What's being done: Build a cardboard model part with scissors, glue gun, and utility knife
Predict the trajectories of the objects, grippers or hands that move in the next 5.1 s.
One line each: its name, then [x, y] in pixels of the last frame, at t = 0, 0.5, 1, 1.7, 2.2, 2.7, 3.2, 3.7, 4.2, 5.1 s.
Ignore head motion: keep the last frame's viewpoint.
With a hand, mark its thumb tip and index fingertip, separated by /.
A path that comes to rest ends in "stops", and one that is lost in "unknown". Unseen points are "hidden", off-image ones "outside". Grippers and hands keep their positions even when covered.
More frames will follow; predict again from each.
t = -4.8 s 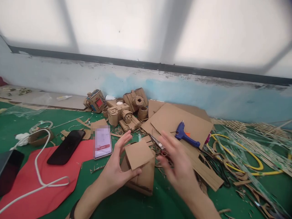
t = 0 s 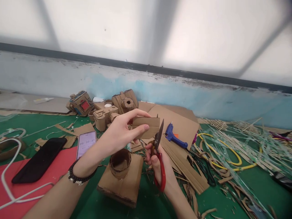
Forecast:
small cardboard piece (square trimmed to a disc): [147, 127] [149, 129] [144, 127] [137, 120] [141, 125] [144, 128] [145, 129] [148, 124] [151, 127] [145, 124]
left hand: [152, 125]/[151, 119] [155, 129]/[152, 122] [149, 126]/[149, 121] [144, 115]/[143, 107] [148, 122]/[142, 113] [150, 123]/[145, 117] [152, 124]/[146, 117] [151, 125]/[144, 112] [155, 128]/[152, 124] [151, 127]/[149, 121]
right hand: [151, 154]/[144, 150] [149, 148]/[148, 152] [146, 149]/[151, 157] [143, 151]/[149, 160] [149, 157]/[141, 152] [146, 154]/[143, 152] [146, 149]/[147, 157] [148, 150]/[146, 149] [149, 149]/[148, 151] [146, 150]/[153, 158]

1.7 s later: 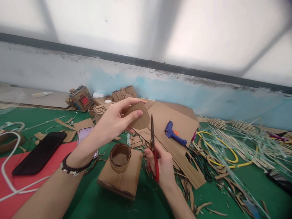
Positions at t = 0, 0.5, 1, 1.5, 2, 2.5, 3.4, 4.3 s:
small cardboard piece (square trimmed to a disc): [139, 116] [142, 121] [145, 124] [146, 125] [149, 120] [152, 123] [146, 120] [152, 123]
left hand: [145, 111]/[144, 103] [149, 118]/[144, 109] [152, 119]/[146, 113] [153, 120]/[147, 113] [153, 121]/[146, 108] [157, 124]/[153, 120] [152, 123]/[150, 117] [155, 125]/[151, 118]
right hand: [143, 147]/[149, 156] [149, 152]/[141, 148] [146, 149]/[143, 148] [146, 145]/[147, 152] [149, 146]/[146, 145] [149, 145]/[148, 147] [146, 146]/[153, 154] [151, 145]/[145, 147]

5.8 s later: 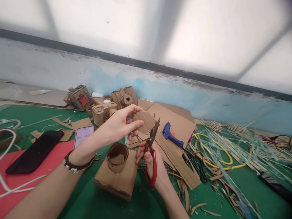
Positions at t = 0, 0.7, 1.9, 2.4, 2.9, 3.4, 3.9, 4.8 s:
small cardboard piece (square trimmed to a disc): [145, 123] [147, 124] [116, 138] [126, 149] [117, 155] [117, 154] [125, 129] [124, 103]
red-handled scissors: [151, 147] [153, 147] [146, 150] [141, 155] [141, 155] [141, 155] [141, 155] [163, 131]
left hand: [146, 121]/[144, 114] [147, 123]/[152, 112] [117, 134]/[118, 125] [108, 144]/[111, 131] [116, 162]/[122, 140] [113, 161]/[119, 137] [126, 124]/[128, 116] [127, 100]/[121, 100]
right hand: [145, 150]/[139, 147] [144, 145]/[144, 151] [150, 144]/[152, 144] [124, 156]/[125, 142] [119, 162]/[117, 146] [119, 162]/[121, 141] [149, 144]/[150, 135] [158, 136]/[164, 136]

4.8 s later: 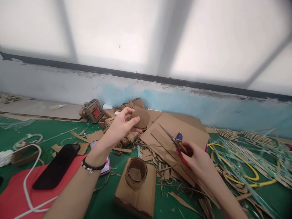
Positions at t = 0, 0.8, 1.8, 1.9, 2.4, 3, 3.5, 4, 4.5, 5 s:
small cardboard piece (square trimmed to a disc): [141, 119] [156, 132] [157, 133] [157, 133] [156, 131] [153, 129] [158, 133] [159, 133] [157, 131] [152, 127]
red-handled scissors: [178, 145] [165, 154] [165, 155] [165, 155] [165, 154] [165, 155] [166, 156] [166, 155] stops
left hand: [144, 116]/[136, 116] [162, 131]/[151, 129] [164, 133]/[154, 131] [162, 133]/[154, 130] [163, 133]/[152, 128] [156, 131]/[154, 124] [157, 134]/[157, 126] [157, 134]/[159, 126] [156, 131]/[157, 124] [151, 127]/[151, 118]
right hand: [172, 149]/[178, 149] [161, 163]/[153, 152] [157, 156]/[153, 153] [157, 156]/[154, 156] [156, 156]/[155, 159] [158, 164]/[154, 154] [162, 168]/[153, 155] [158, 160]/[155, 157] [158, 154]/[159, 160] [158, 156]/[159, 161]

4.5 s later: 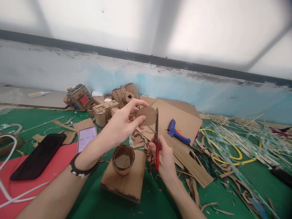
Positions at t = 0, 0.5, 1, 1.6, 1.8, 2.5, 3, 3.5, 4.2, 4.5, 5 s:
small cardboard piece (square trimmed to a disc): [146, 116] [142, 112] [149, 118] [149, 117] [147, 116] [142, 111] [151, 118] [149, 117] [143, 112] [145, 114] [151, 120]
left hand: [146, 116]/[148, 108] [141, 111]/[141, 102] [148, 117]/[146, 110] [148, 117]/[147, 110] [146, 115]/[148, 108] [144, 112]/[140, 103] [150, 120]/[148, 110] [148, 119]/[150, 108] [141, 111]/[141, 103] [144, 113]/[147, 105] [150, 119]/[153, 111]
right hand: [149, 140]/[150, 146] [148, 142]/[150, 146] [151, 151]/[147, 141] [150, 143]/[148, 144] [148, 141]/[149, 145] [150, 144]/[149, 141] [153, 149]/[147, 140] [150, 144]/[148, 144] [148, 141]/[151, 147] [151, 151]/[147, 139] [152, 149]/[147, 140]

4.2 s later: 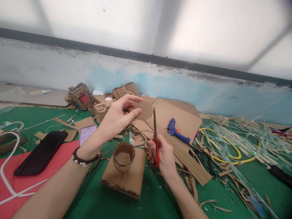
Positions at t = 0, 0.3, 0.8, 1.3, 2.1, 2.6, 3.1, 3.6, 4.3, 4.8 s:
small cardboard piece (square trimmed to a disc): [143, 110] [146, 113] [151, 118] [148, 116] [141, 112] [142, 111] [145, 113] [137, 106] [148, 118] [146, 119]
red-handled scissors: [156, 137] [156, 138] [157, 140] [156, 139] [154, 138] [154, 140] [154, 141] [152, 143] [156, 140] [155, 139]
left hand: [141, 109]/[141, 102] [144, 111]/[147, 104] [150, 117]/[153, 109] [148, 114]/[153, 108] [143, 108]/[141, 101] [145, 107]/[143, 102] [147, 110]/[141, 106] [139, 102]/[131, 99] [152, 115]/[145, 111] [151, 116]/[149, 111]
right hand: [148, 139]/[150, 145] [151, 148]/[147, 137] [152, 147]/[147, 139] [146, 142]/[148, 144] [145, 140]/[152, 148] unknown

